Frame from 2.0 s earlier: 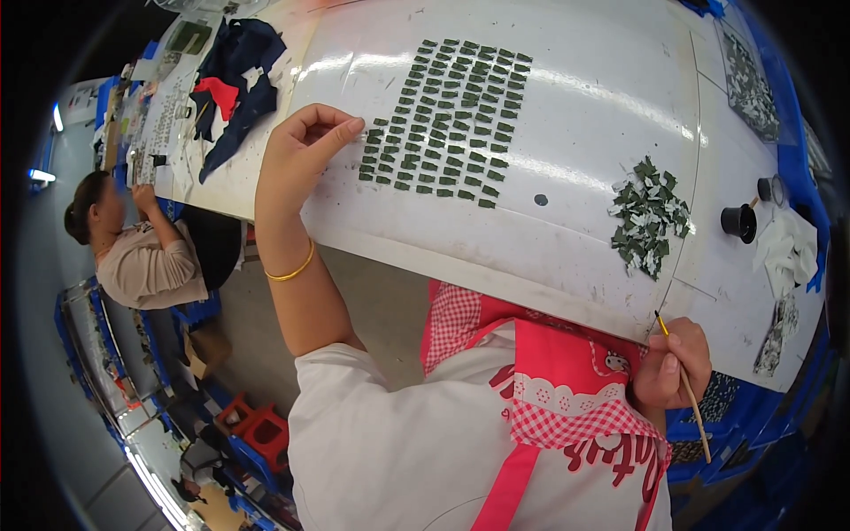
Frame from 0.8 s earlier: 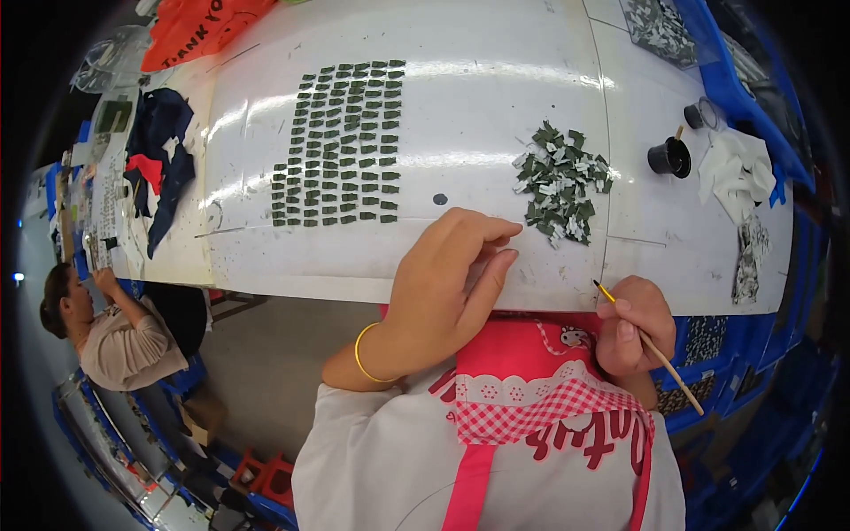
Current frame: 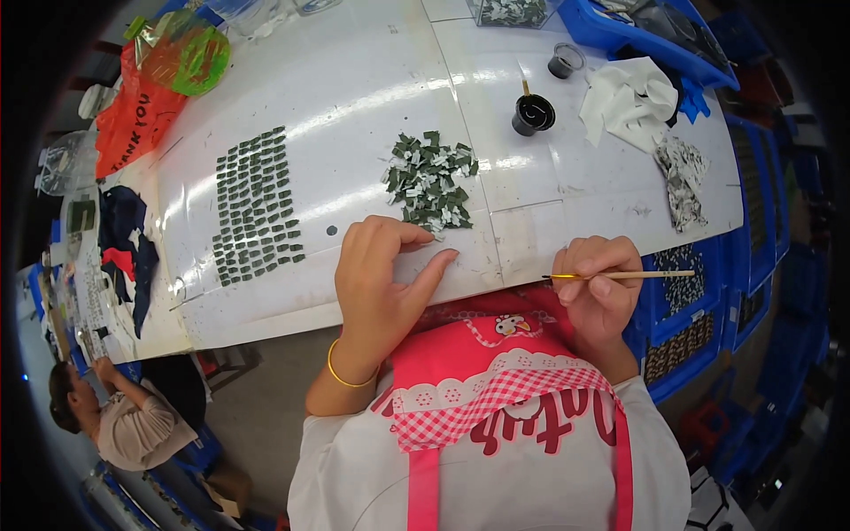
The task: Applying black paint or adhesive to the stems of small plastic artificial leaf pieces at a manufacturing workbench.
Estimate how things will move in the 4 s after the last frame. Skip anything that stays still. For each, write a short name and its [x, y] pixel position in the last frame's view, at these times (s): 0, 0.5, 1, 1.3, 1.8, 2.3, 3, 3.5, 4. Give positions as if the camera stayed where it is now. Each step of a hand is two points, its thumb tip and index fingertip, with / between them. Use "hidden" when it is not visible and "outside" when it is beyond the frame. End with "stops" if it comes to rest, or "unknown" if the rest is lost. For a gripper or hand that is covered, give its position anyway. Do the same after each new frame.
thin wooden paintbrush: [620, 275] [646, 290] [667, 277] [741, 268] [602, 86] [523, 79] [543, 103] [551, 97] [550, 121]
short stirring stick: [526, 90] [526, 90] [526, 90] [526, 90] [526, 90] hidden hidden [536, 110] hidden
left hand: [434, 248]/[426, 240] [424, 234]/[417, 228] [424, 230]/[414, 230] [413, 231]/[390, 249] [535, 145]/[513, 109] [531, 139]/[515, 113] stops
right hand: [592, 277]/[584, 268] [612, 289]/[610, 280] [643, 260]/[636, 245] [723, 229]/[706, 204] [602, 92]/[576, 72] [537, 89]/[525, 82] [544, 104]/[548, 100] stops

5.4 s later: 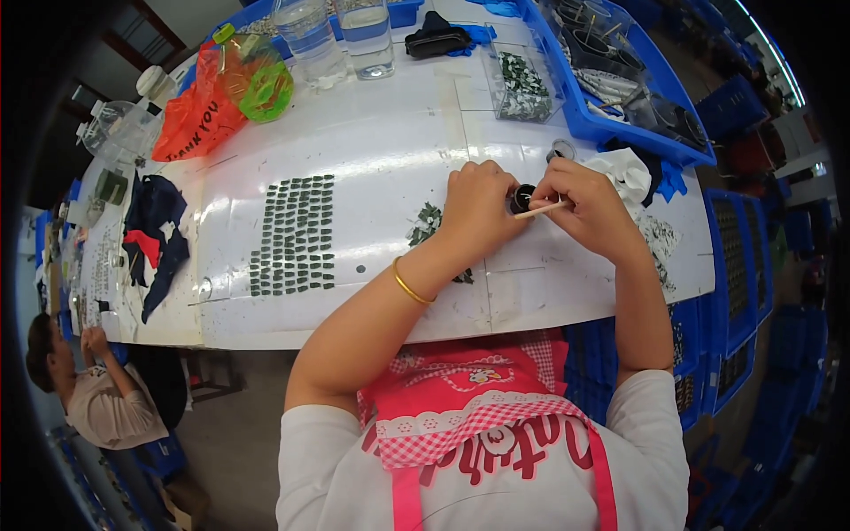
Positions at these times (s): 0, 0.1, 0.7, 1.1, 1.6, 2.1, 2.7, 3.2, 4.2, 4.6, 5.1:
thin wooden paintbrush: [547, 208] [550, 201] [546, 206] [541, 204] [554, 202] [548, 185] [540, 206] [548, 201] [526, 175] [588, 172] [616, 314]
left hand: [523, 213]/[514, 199] [523, 213]/[513, 198] [523, 210]/[512, 199] [522, 212]/[511, 200] [522, 211]/[512, 197] [522, 212]/[513, 200] [523, 212]/[512, 202] [520, 209]/[510, 196] [521, 214]/[518, 195] [515, 214]/[511, 187] [520, 206]/[504, 181]
right hand: [546, 199]/[549, 198] [549, 204]/[551, 202] [533, 199]/[539, 199] [533, 195]/[538, 194] [536, 199]/[541, 199] [538, 192]/[544, 191] [531, 198]/[536, 200] [537, 197]/[544, 199] [524, 181]/[528, 178] [576, 169]/[579, 171] [655, 305]/[626, 282]

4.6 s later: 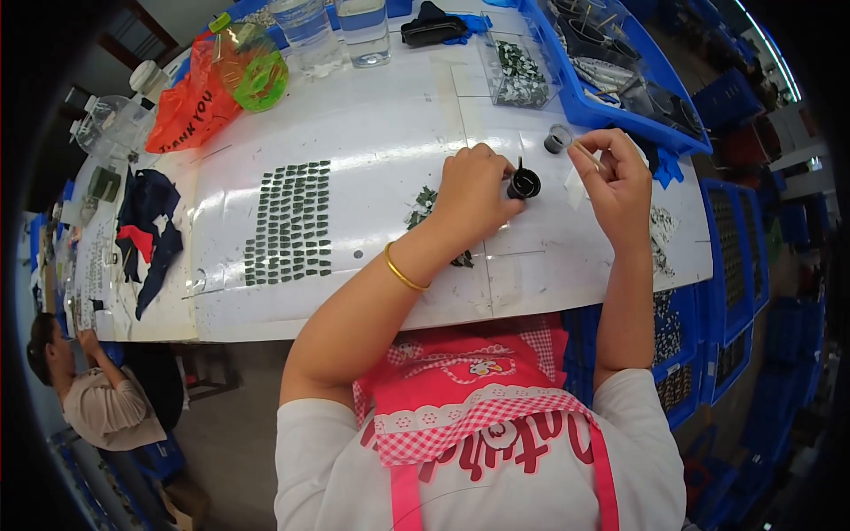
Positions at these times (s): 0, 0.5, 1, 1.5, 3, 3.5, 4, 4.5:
thin wooden paintbrush: [590, 157] [618, 299] [617, 285] [610, 281] [614, 285] [606, 288] stops
left hand: [515, 200]/[511, 173] [523, 189]/[506, 165] outside outside outside outside outside outside
right hand: [578, 154]/[581, 156] [656, 291]/[628, 268] [636, 264]/[608, 238] [615, 250]/[590, 238] [615, 251]/[592, 244] [607, 257]/[583, 249] [608, 259]/[584, 252] [601, 255]/[577, 250]

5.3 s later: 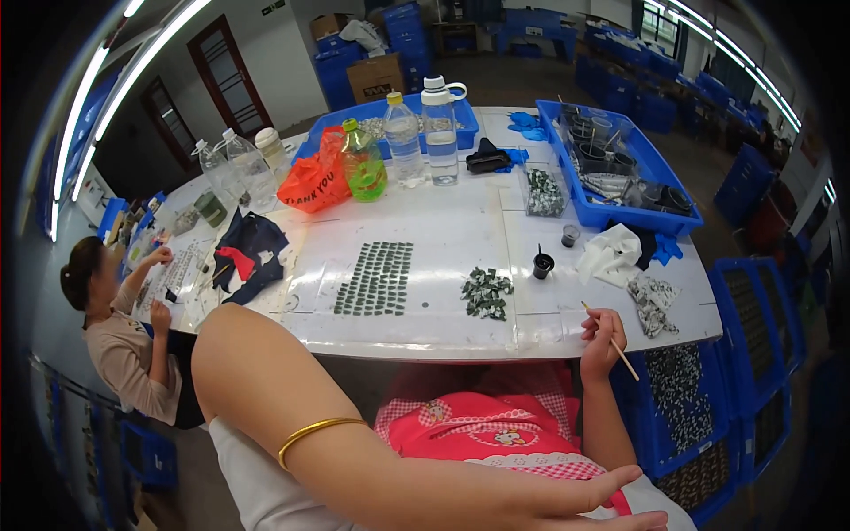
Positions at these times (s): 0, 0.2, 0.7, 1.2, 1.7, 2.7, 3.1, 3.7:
thin wooden paintbrush: [610, 340] [611, 341] [611, 343] [611, 344] [616, 338] [662, 489] [686, 467] [702, 499]
left hand: [566, 478]/[609, 475] [562, 489]/[604, 488] [526, 513]/[543, 509] [533, 479]/[576, 469] outside/[587, 468] outside outside outside
right hand: [607, 314]/[589, 313] [607, 316]/[588, 315] [606, 318]/[588, 318] [606, 319]/[588, 319] [617, 314]/[597, 314] [660, 507]/[664, 494] [670, 505]/[677, 493] [695, 506]/[697, 499]

